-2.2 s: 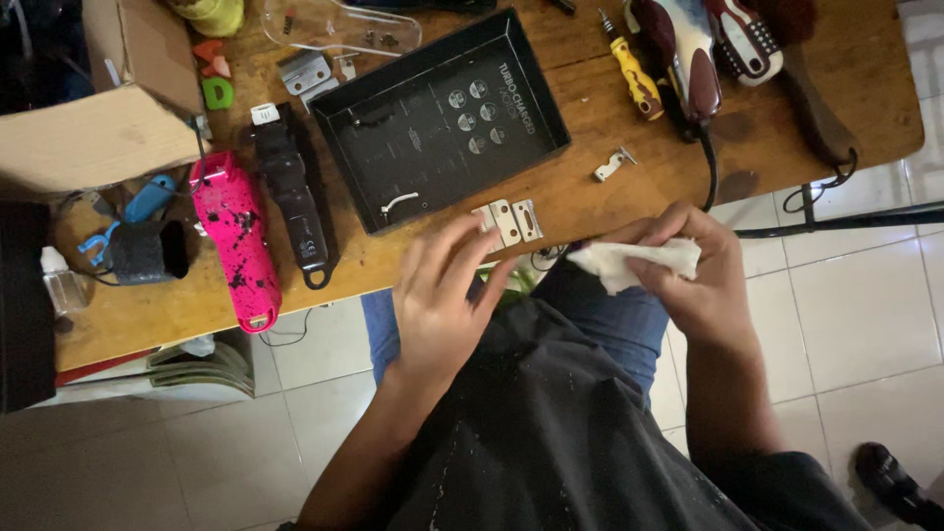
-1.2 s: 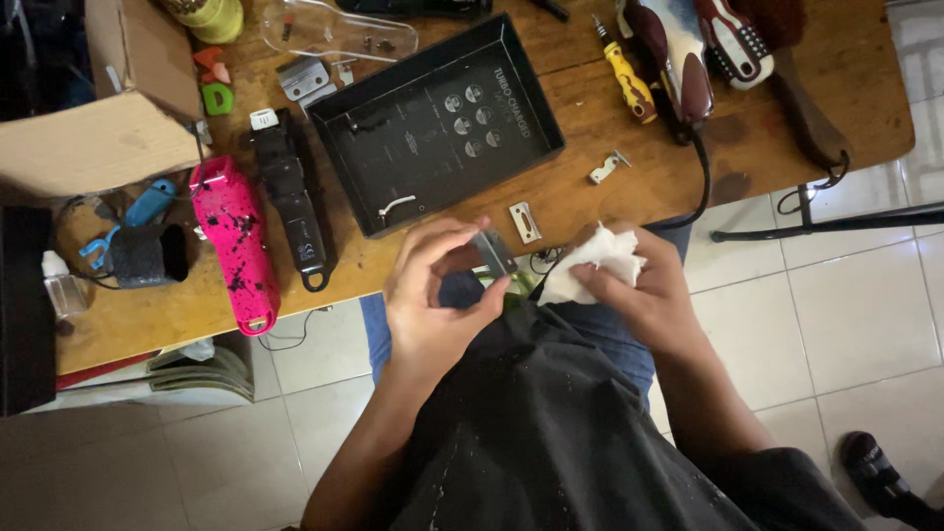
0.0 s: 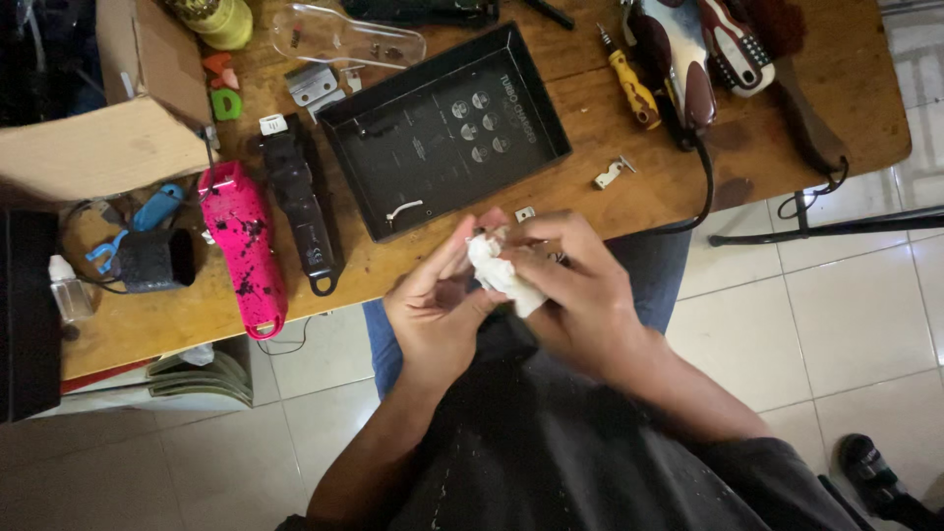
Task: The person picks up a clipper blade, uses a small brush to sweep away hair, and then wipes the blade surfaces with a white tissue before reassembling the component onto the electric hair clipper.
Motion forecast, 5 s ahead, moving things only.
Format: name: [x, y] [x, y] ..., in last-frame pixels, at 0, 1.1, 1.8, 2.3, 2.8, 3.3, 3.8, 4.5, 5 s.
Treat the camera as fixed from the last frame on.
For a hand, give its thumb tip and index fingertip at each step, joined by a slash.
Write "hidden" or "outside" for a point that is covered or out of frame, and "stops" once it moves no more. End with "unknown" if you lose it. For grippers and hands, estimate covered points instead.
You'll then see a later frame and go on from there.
white tissue: [503, 273] [583, 296] [506, 265] [586, 270] [512, 271] [520, 305] [521, 295] [521, 257] [550, 292]
large toothed metal clipper blade: hidden [484, 279] [492, 280] [510, 277] [498, 276] [494, 256] [481, 262] [486, 251] [517, 265]
left hand: [507, 293]/[470, 224] [493, 311]/[466, 231] [515, 303]/[469, 221] [522, 316]/[480, 226] [523, 300]/[484, 219] [506, 276]/[466, 218] [488, 301]/[453, 218] [514, 274]/[470, 214] [507, 316]/[468, 218]
right hand: [508, 268]/[513, 240] [574, 329]/[549, 319] [525, 263]/[507, 234] [582, 265]/[578, 256] [524, 274]/[514, 249] [532, 291]/[518, 282] [510, 289]/[517, 275] [522, 278]/[522, 251] [555, 247]/[541, 245]

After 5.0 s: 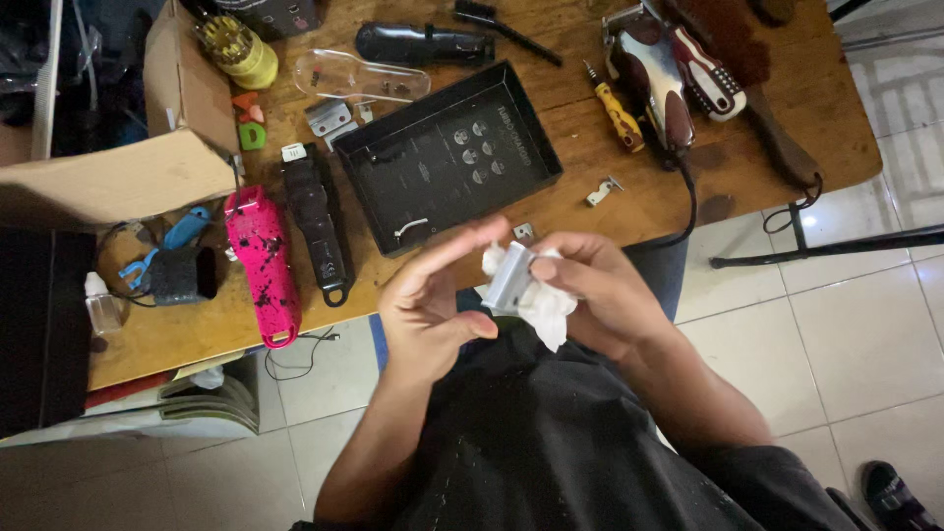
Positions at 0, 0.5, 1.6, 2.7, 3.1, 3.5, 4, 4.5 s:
white tissue: [540, 302] [517, 302] [540, 317] [527, 320] [491, 321] [507, 328] [544, 266] [527, 280]
large toothed metal clipper blade: [509, 277] [465, 295] [483, 294] [493, 296] [500, 289] [497, 301] [499, 311] [499, 298]
left hand: [498, 320]/[461, 231] [489, 342]/[467, 251] [506, 329]/[472, 247] [508, 343]/[490, 251] [530, 339]/[504, 259] [515, 331]/[483, 253] [521, 356]/[485, 261] [517, 333]/[481, 252]
right hand: [544, 261]/[531, 259] [535, 289]/[517, 277] [541, 325]/[531, 327] [548, 335]/[544, 314] [518, 349]/[517, 322] [522, 339]/[530, 322] [532, 312]/[531, 297] [566, 270]/[554, 267]

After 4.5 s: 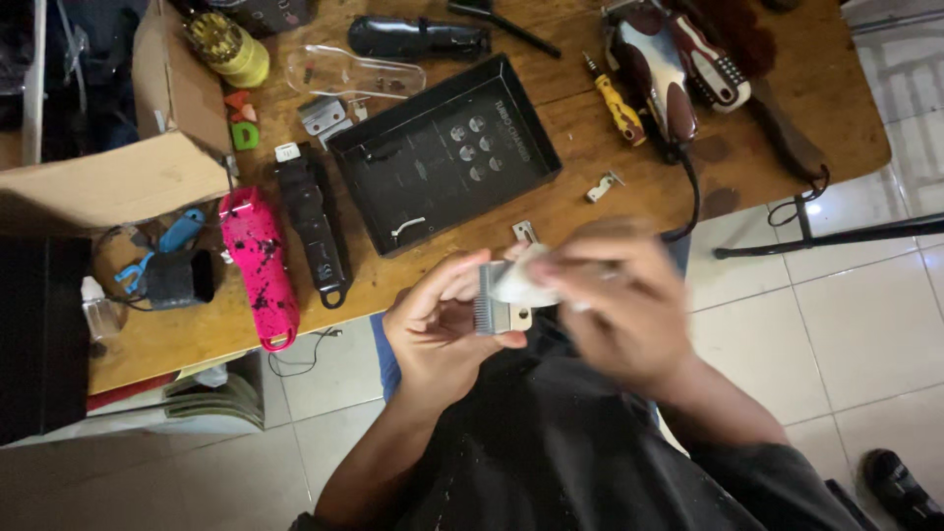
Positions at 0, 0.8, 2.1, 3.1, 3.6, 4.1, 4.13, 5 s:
white tissue: [529, 280] [518, 325] [563, 289] [780, 233] [779, 234] [660, 249] [654, 253] [624, 269]
large toothed metal clipper blade: [501, 298] [475, 305] [487, 285] [657, 231] [633, 212] [621, 203] stops
left hand: [520, 333]/[482, 251] [506, 330]/[463, 261] [485, 326]/[465, 247] [680, 254]/[675, 224] [651, 229]/[654, 208] [645, 264]/[643, 225] [639, 262]/[637, 228] [591, 285]/[596, 256]
right hand: [570, 270]/[558, 268] [546, 339]/[527, 320] [585, 298]/[538, 277] [791, 228]/[798, 221] [790, 237]/[795, 224] [658, 263]/[671, 250] [653, 264]/[665, 251] [634, 271]/[620, 238]

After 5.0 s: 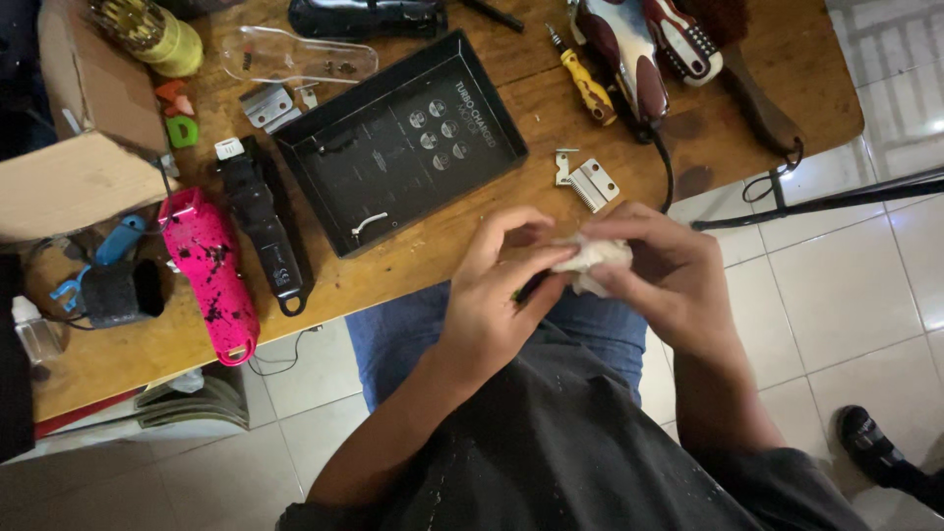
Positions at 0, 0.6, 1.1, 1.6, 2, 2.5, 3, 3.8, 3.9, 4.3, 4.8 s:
white tissue: [593, 261] [581, 244] [532, 238] [486, 251] [492, 253] [525, 252] [517, 238] [491, 236] [492, 236] [492, 224] [512, 222]
small slotted metal clipper blade: [498, 228] [498, 228] [494, 241] [498, 248] [502, 254] [506, 262] [505, 241] [487, 248] [491, 251] [508, 263] [471, 270]
left hand: [560, 279]/[562, 249] [509, 258]/[485, 206] [506, 261]/[483, 206] [494, 283]/[459, 203] [490, 278]/[450, 211] [502, 275]/[497, 247] [487, 265]/[460, 245] [478, 257]/[450, 248] [477, 259]/[457, 254] [501, 286]/[493, 281] [466, 285]/[447, 278]
right hand: [603, 263]/[587, 228] [568, 251]/[574, 228] [533, 241]/[531, 218] [501, 275]/[474, 235] [509, 265]/[485, 243] [527, 248]/[513, 238] [517, 236]/[500, 221] [521, 240]/[489, 220] [522, 232]/[486, 218] [530, 218]/[491, 202] [536, 216]/[515, 195]

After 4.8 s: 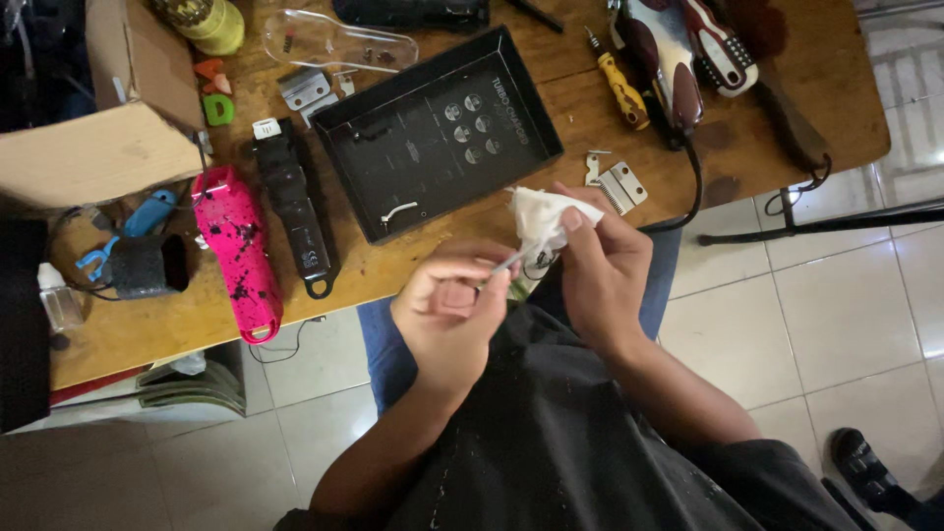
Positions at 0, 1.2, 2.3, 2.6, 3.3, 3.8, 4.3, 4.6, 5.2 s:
white tissue: [549, 218] [502, 256] [504, 275] [514, 264] [496, 257] [498, 253] [523, 238] [528, 240] [516, 261]
small slotted metal clipper blade: [509, 263] [483, 244] hidden hidden hidden [498, 244] [508, 246] [500, 247] [492, 265]
left hand: [506, 277]/[488, 268] [490, 257]/[488, 239] [503, 268]/[501, 254] [498, 266]/[502, 249] [497, 258]/[488, 234] [494, 261]/[489, 234] [518, 263]/[497, 235] [512, 275]/[492, 230] [492, 278]/[489, 228]
right hand: [575, 214]/[553, 193] [534, 273]/[516, 244] [509, 279]/[519, 268] [509, 272]/[513, 251] [502, 267]/[508, 241] [510, 271]/[511, 227] [527, 236]/[519, 220] [538, 218]/[520, 218] [535, 251]/[541, 240]

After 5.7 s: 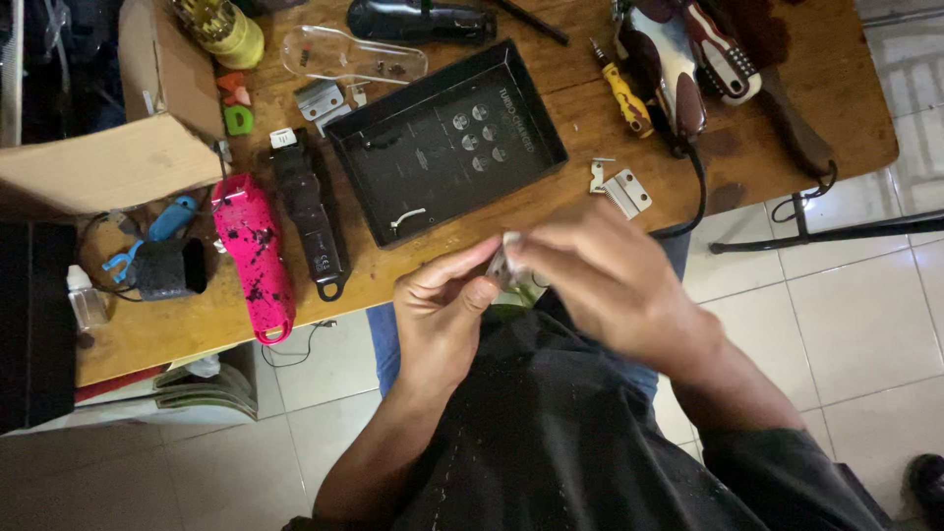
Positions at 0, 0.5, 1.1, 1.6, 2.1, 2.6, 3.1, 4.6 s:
white tissue: [513, 248] [515, 261] [569, 237] [514, 235] [518, 241] [520, 237] [538, 259] [547, 248]
small slotted metal clipper blade: [499, 265] [501, 269] [509, 262] [501, 241] [505, 239] [510, 236] [516, 233] [517, 229]
left hand: [496, 284]/[491, 241] [498, 289]/[497, 245] [498, 273]/[481, 233] [497, 256]/[495, 234] [503, 255]/[503, 232] [498, 247]/[497, 226] [499, 241]/[493, 218] [497, 236]/[494, 216]
right hand: [527, 279]/[513, 256] [521, 279]/[509, 264] [571, 251]/[562, 234] [517, 262]/[513, 251] [542, 263]/[536, 247] [545, 251]/[536, 243] [542, 269]/[540, 265] [568, 268]/[552, 256]

